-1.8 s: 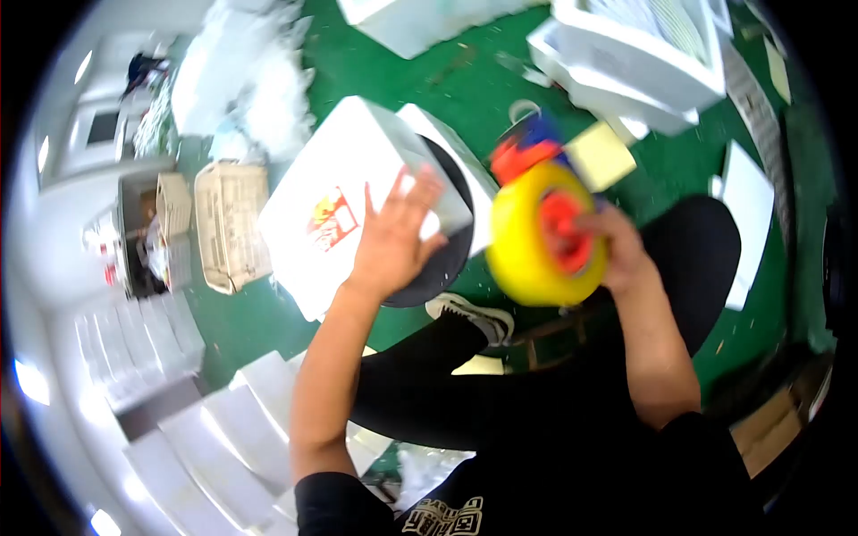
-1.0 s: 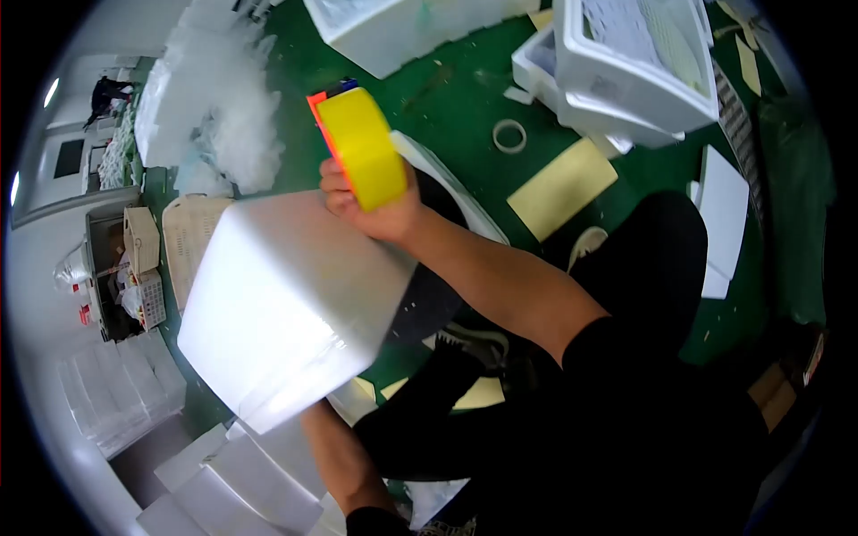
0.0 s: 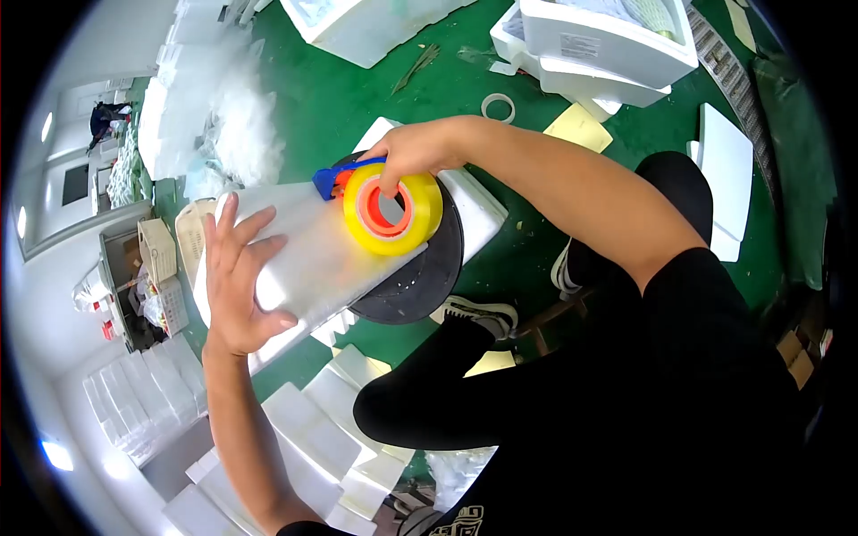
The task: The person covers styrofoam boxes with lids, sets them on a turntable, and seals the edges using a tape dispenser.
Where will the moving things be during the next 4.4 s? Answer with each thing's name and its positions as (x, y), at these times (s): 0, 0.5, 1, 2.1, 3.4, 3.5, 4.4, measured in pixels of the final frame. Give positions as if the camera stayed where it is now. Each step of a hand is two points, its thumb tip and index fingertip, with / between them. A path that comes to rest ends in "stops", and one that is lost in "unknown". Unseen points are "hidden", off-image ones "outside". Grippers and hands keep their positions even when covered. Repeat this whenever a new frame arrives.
tape dispenser with yellow roll: (386, 204) (518, 313) (496, 317) (357, 149) (391, 210) (443, 232) (373, 165)
closed white styrofoam box: (308, 265) (313, 286) (336, 278) (297, 274) (348, 290) (354, 291) (344, 281)
round black turntable: (416, 268) (403, 216) (423, 260) (424, 271) stops
left hand: (308, 317)/(276, 242) (193, 230)/(197, 253) (292, 239)/(265, 181) (273, 309)/(274, 288) (342, 290)/(314, 234) (334, 269)/(306, 227) (343, 300)/(318, 238)
right hand: (389, 198)/(364, 181) (529, 319)/(500, 258) (513, 330)/(495, 271) (383, 134)/(353, 131) (394, 206)/(371, 193) (444, 229)/(416, 218) (370, 151)/(365, 150)

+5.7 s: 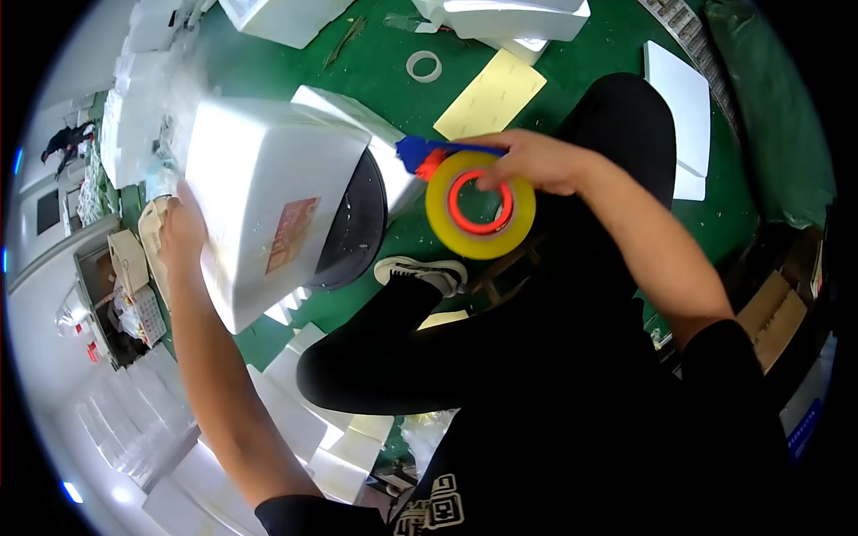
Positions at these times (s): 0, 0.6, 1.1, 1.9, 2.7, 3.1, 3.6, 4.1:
tape dispenser with yellow roll: (476, 196) (466, 235) (420, 257) (422, 232) (394, 235) (380, 263) (416, 283) (251, 129)
closed white styrofoam box: (268, 201) (270, 208) (260, 252) (257, 237) (265, 238) (264, 233) (267, 237) (253, 225)
round black turntable: (351, 221) (346, 193) (317, 182) (322, 154) (327, 185) stops
left hand: (183, 182)/(173, 199) (204, 101)/(206, 101) (154, 216)/(166, 219) (181, 276)/(197, 275) (213, 302)/(224, 300) (218, 304)/(229, 300) (224, 306)/(237, 307) (224, 251)/(252, 230)
right hand: (484, 189)/(451, 153) (473, 229)/(452, 190) (425, 253)/(414, 214) (425, 223)/(412, 195) (396, 224)/(387, 193) (366, 259)/(351, 239) (404, 271)/(381, 269) (262, 121)/(243, 124)

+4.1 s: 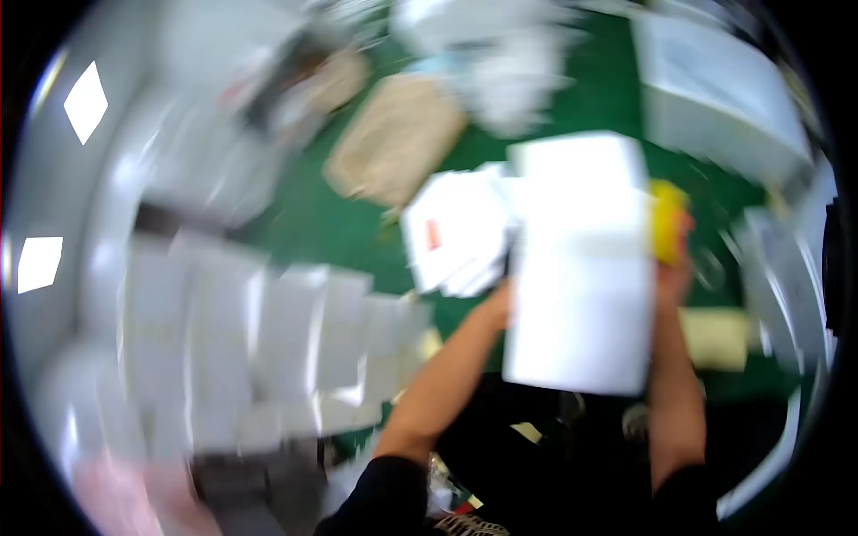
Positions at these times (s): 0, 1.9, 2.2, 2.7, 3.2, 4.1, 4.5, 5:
tape dispenser with yellow roll: (668, 221) (740, 403) hidden hidden (663, 281) (735, 341) (679, 286) (677, 299)
white styrofoam box of netted produce: hidden hidden hidden (803, 255) (565, 260) (597, 287) (610, 292) (631, 274)
styrofoam lid with red label: (440, 234) (440, 234) (440, 234) (440, 234) (440, 234) (489, 219) (580, 263) (596, 264)
left hand: (529, 236)/(552, 248) (177, 277)/(148, 263) (758, 270)/(750, 250) (769, 282)/(759, 227) (502, 322)/(503, 289) (427, 301)/(406, 261) (533, 277)/(521, 228) (616, 270)/(605, 224)
right hand: (683, 234)/(664, 206) (747, 439)/(747, 372) unknown

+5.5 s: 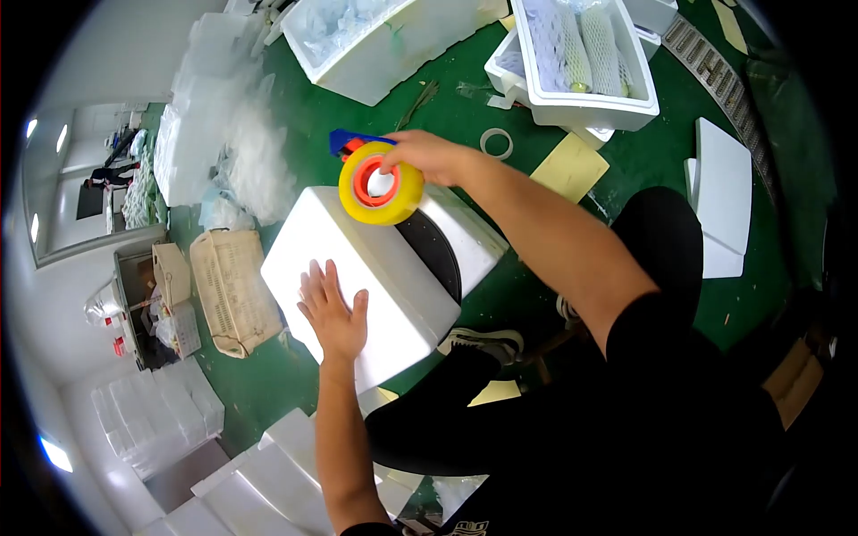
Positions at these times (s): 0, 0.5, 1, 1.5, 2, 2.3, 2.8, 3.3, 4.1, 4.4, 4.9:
tape dispenser with yellow roll: (377, 178) (366, 203) (559, 357) (525, 358) (483, 381) (453, 370) (488, 418) (496, 232) (383, 225) (381, 206) (391, 249)
white styrofoam box of netted produce: (369, 281) (362, 290) (358, 305) (410, 309) (387, 295) (383, 286) (382, 299) (398, 302) (324, 290) (305, 306) (315, 325)
styrofoam lid with red label: (346, 292) (344, 292) (319, 301) (346, 302) (328, 269) (321, 261) (326, 310) (334, 298) (310, 302) (371, 334) (366, 347)
round black turntable: (429, 252) (429, 252) (432, 287) (464, 299) (470, 293) (473, 283) (440, 290) (419, 306) stops
left hand: (363, 290)/(329, 261) (362, 284)/(326, 261) (296, 279)/(305, 309) (381, 277)/(347, 251) (335, 220)/(307, 234) (322, 220)/(306, 237) (303, 223)/(311, 220) (421, 353)/(414, 321) (290, 347)/(283, 333) (340, 356)/(325, 339) (298, 391)/(276, 324)
right hand: (383, 171)/(369, 154) (361, 195)/(357, 189) (573, 358)/(550, 307) (535, 363)/(523, 312) (493, 384)/(480, 338) (460, 366)/(434, 329) (497, 418)/(473, 402) (521, 231)/(496, 220) (408, 226)/(383, 212) (396, 213)/(376, 206) (393, 234)/(380, 222)

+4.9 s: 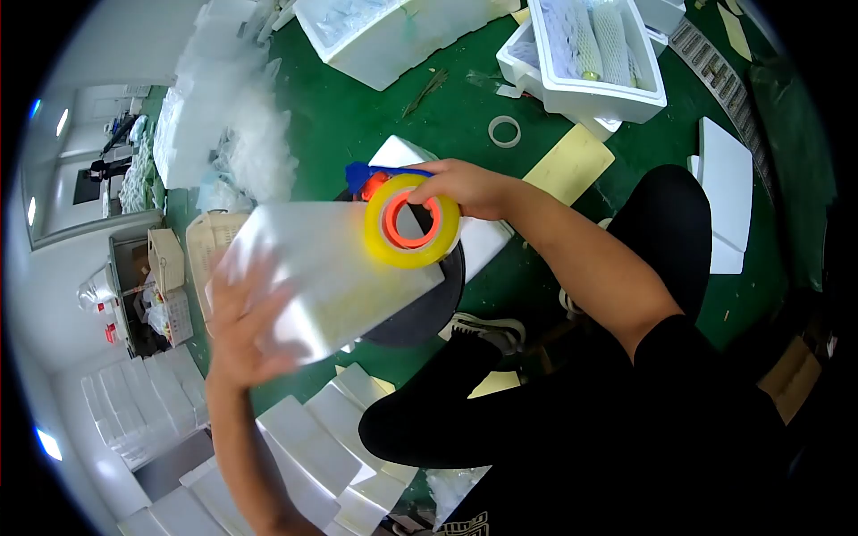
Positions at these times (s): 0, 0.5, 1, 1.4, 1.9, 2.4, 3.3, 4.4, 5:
tape dispenser with yellow roll: (406, 214) (429, 244) (503, 343) (485, 326) (469, 385) (442, 375) (338, 201) (431, 241) (388, 188)
white styrofoam box of netted produce: (328, 279) (337, 290) (302, 290) (360, 329) (304, 296) (298, 296) (314, 331) (364, 300) (351, 298)
round black turntable: (422, 301) (422, 301) (407, 234) (433, 234) (420, 237) stops
left hand: (302, 359)/(282, 284) (315, 314)/(299, 247) (206, 326)/(214, 341) (303, 284)/(304, 238) (224, 206)/(224, 204) (218, 213)/(219, 219) (288, 343)/(298, 328) (339, 281)/(315, 232) (341, 301)/(320, 240)
right hand: (411, 197)/(395, 188) (440, 243)/(407, 213) (519, 344)/(492, 298) (499, 330)/(478, 283) (476, 387)/(453, 344) (442, 380)/(416, 372) (360, 195)/(331, 197) (435, 238)/(413, 231) (392, 172)/(385, 176)

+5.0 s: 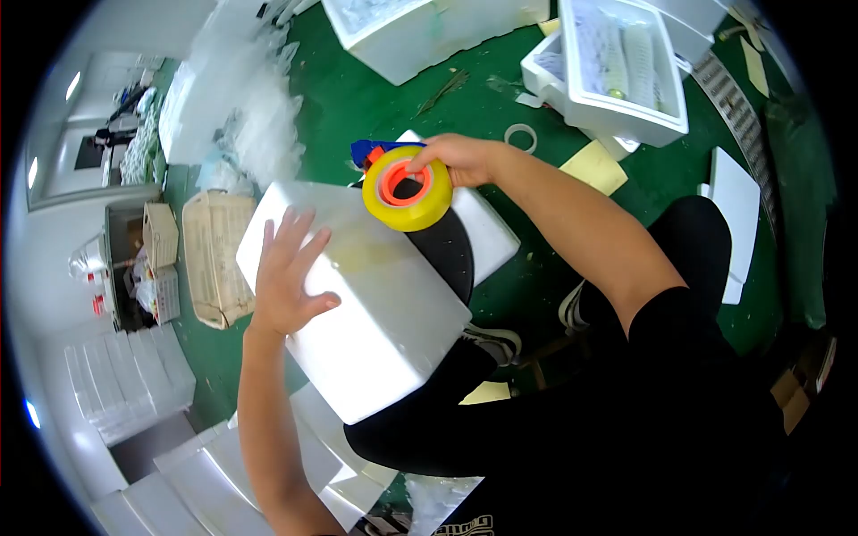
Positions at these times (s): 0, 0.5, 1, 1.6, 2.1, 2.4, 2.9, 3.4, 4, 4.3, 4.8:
tape dispenser with yellow roll: (404, 184) (419, 233) (563, 322) (531, 299) (504, 356) (485, 332) (483, 332) (559, 325) (412, 167) (463, 171) hidden
white styrofoam box of netted produce: (355, 297) (361, 294) (333, 267) (412, 308) (372, 290) (373, 289) (373, 293) (369, 287) (350, 280) (379, 280) (242, 533)
styrofoam lid with red label: hidden hidden (353, 267) hidden hidden hidden hidden hidden hidden hidden (191, 514)
round black turntable: (442, 252) (442, 252) (437, 276) (449, 291) (475, 247) (475, 247) (475, 247) (475, 247) hidden hidden hidden
left hand: (345, 299)/(326, 231) (348, 289)/(322, 223) (253, 255)/(256, 285) (381, 285)/(360, 228) (316, 184)/(287, 172) (319, 186)/(292, 177) (321, 183)/(295, 174) (284, 185)/(263, 187) (313, 273)/(308, 250) (333, 310)/(309, 271) outside
right hand: (410, 168)/(401, 171) (424, 228)/(402, 216) (580, 329)/(562, 280) (543, 311)/(532, 265) (513, 363)/(499, 317) (500, 338)/(461, 295) (496, 341)/(459, 292) (575, 323)/(534, 289) (431, 181)/(412, 165) (453, 234)/(425, 228) (410, 474)/(303, 457)

